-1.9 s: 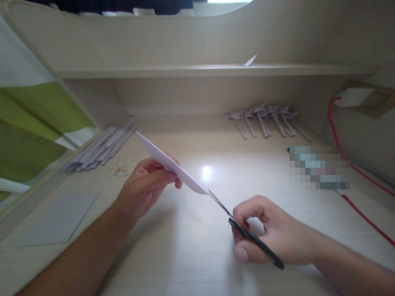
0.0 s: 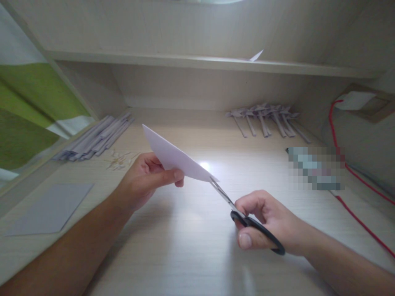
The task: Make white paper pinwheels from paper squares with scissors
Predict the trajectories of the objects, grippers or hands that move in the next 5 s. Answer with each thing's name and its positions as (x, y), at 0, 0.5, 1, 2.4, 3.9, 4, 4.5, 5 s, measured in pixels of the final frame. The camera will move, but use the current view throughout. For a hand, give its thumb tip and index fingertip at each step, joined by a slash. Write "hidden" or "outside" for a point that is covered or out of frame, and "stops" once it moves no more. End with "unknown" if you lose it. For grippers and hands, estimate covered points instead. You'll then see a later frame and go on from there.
creased white paper square: (176, 160) (201, 173) (223, 211) (227, 138) hidden (163, 7) (197, 177) (184, 166)
black-handled scissors: (237, 210) (247, 176) (240, 178) (277, 119) (224, 144) (230, 145) (232, 193) (231, 193)
left hand: (184, 175)/(184, 174) (202, 183)/(196, 195) (229, 236)/(213, 225) (211, 141)/(202, 158) outside/(95, 64) (139, 22)/(111, 84) (193, 181)/(185, 204) (180, 170)/(176, 196)
right hand: (233, 247)/(250, 239) (226, 193)/(232, 188) (225, 195)/(227, 197) (247, 134)/(247, 142) (204, 181)/(225, 188) (209, 180)/(227, 188) (226, 217)/(240, 219) (226, 223)/(231, 216)

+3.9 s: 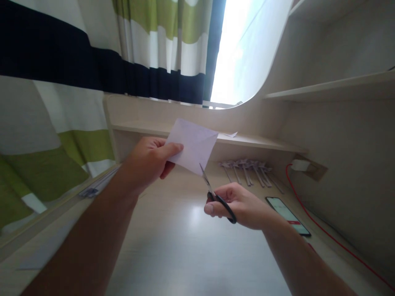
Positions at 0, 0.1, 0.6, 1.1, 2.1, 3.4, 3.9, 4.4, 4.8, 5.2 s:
creased white paper square: (191, 146) (194, 150) (196, 216) (188, 206) stops
black-handled scissors: (212, 192) (215, 193) (221, 232) (220, 232) (214, 247) stops
left hand: (184, 146)/(173, 165) (186, 151)/(174, 169) (193, 219)/(186, 239) (184, 209)/(181, 230) (186, 211)/(177, 233) (186, 210)/(177, 234) (187, 210)/(178, 234) (186, 212)/(178, 234) stops
right hand: (204, 209)/(214, 218) (205, 210)/(215, 219) (216, 252)/(228, 259) (216, 259)/(221, 255) (213, 283)/(219, 269) (212, 275)/(220, 268) (211, 273)/(221, 267) (210, 267)/(224, 266) (210, 268)/(226, 266) (210, 267)/(227, 268)

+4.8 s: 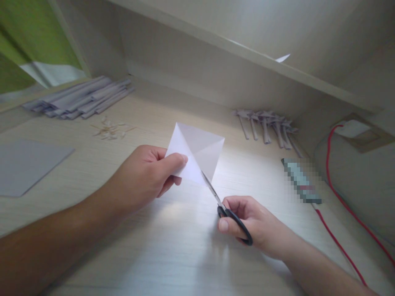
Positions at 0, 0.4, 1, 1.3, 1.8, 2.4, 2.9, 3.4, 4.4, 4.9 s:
creased white paper square: (193, 155) (194, 155) (200, 161) (202, 163) (202, 163) (201, 163) (201, 163) (202, 163) (209, 229) (208, 193)
black-handled scissors: (221, 205) (221, 204) (221, 202) (221, 202) (220, 202) (220, 202) (220, 202) (221, 202) (251, 182) (262, 179)
left hand: (188, 160)/(173, 187) (187, 161)/(173, 187) (194, 171)/(183, 194) (195, 172)/(182, 195) (195, 171)/(184, 195) (194, 170)/(183, 194) (195, 170)/(183, 194) (194, 171)/(183, 194) (197, 216)/(187, 227) (201, 195)/(190, 209)
right hand: (215, 235)/(231, 227) (214, 232)/(231, 228) (215, 228)/(224, 225) (215, 234)/(225, 225) (214, 230)/(226, 225) (213, 227)/(228, 225) (212, 230)/(228, 224) (212, 230)/(229, 224) (224, 200)/(229, 190) (232, 189)/(241, 188)

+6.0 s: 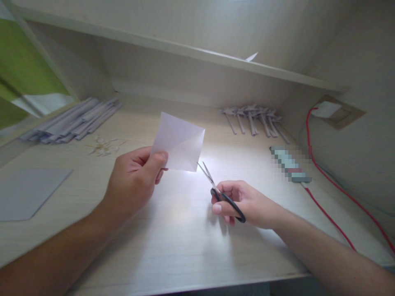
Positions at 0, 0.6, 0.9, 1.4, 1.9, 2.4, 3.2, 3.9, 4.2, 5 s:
creased white paper square: (179, 143) (184, 149) (185, 150) (185, 150) (185, 150) (185, 150) (185, 150) (192, 156) stops
left hand: (167, 154)/(158, 177) (174, 158)/(164, 178) (176, 158)/(168, 178) (177, 160)/(169, 179) (176, 160)/(167, 180) (175, 159)/(168, 178) (176, 159)/(169, 178) (183, 165)/(172, 186) (184, 167)/(174, 187) (184, 167)/(175, 187)
right hand: (208, 214)/(216, 207) (207, 221)/(216, 213) (208, 221)/(217, 213) (207, 218)/(220, 213) (207, 217)/(223, 213) (207, 214)/(224, 211) (207, 215)/(227, 212) (207, 214)/(223, 209) stops

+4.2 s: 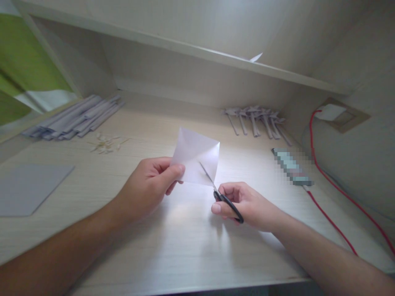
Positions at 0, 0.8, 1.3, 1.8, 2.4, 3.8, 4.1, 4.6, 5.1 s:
creased white paper square: (196, 157) (195, 158) (196, 159) (196, 158) (195, 157) (240, 139) (240, 74) (239, 56) (247, 50)
black-handled scissors: (217, 191) (217, 191) (217, 191) (217, 190) (217, 190) (312, 76) outside (336, 40) (337, 46)
left hand: (186, 167)/(176, 187) (186, 167)/(176, 187) (187, 168)/(176, 188) (187, 167)/(175, 188) (186, 166)/(175, 188) (226, 133)/(209, 147) (246, 36)/(222, 60) (232, 68)/(214, 75) (250, 65)/(221, 98)
right hand: (207, 215)/(224, 209) (206, 211)/(225, 210) (207, 212)/(225, 210) (206, 211)/(224, 210) (207, 213)/(226, 210) (273, 114)/(267, 119) (303, 51)/(288, 70) (282, 58)/(284, 69) (281, 61)/(285, 73)

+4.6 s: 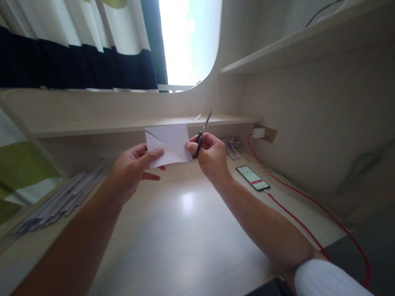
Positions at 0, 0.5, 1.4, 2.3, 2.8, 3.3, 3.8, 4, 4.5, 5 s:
creased white paper square: (169, 145) (169, 145) (159, 139) (120, 130) (136, 132) (137, 130) (139, 131) (139, 131) (139, 131) (137, 136)
black-handled scissors: (203, 132) (204, 134) (206, 127) (175, 172) (170, 172) (171, 172) (171, 172) (171, 171) (171, 171) (168, 173)
left hand: (166, 152)/(163, 150) (170, 153)/(167, 163) (149, 151)/(142, 166) (111, 138)/(103, 156) (127, 138)/(121, 160) (128, 138)/(121, 158) (129, 139)/(125, 159) (130, 138)/(126, 157) (130, 139)/(126, 160) (131, 142)/(125, 163)
right hand: (185, 143)/(191, 143) (185, 145)/(192, 145) (183, 148)/(190, 147) (167, 192)/(178, 193) (162, 193)/(173, 196) (161, 193)/(175, 195) (161, 192)/(174, 195) (161, 190)/(175, 194) (161, 188)/(174, 194) (158, 187)/(173, 198)

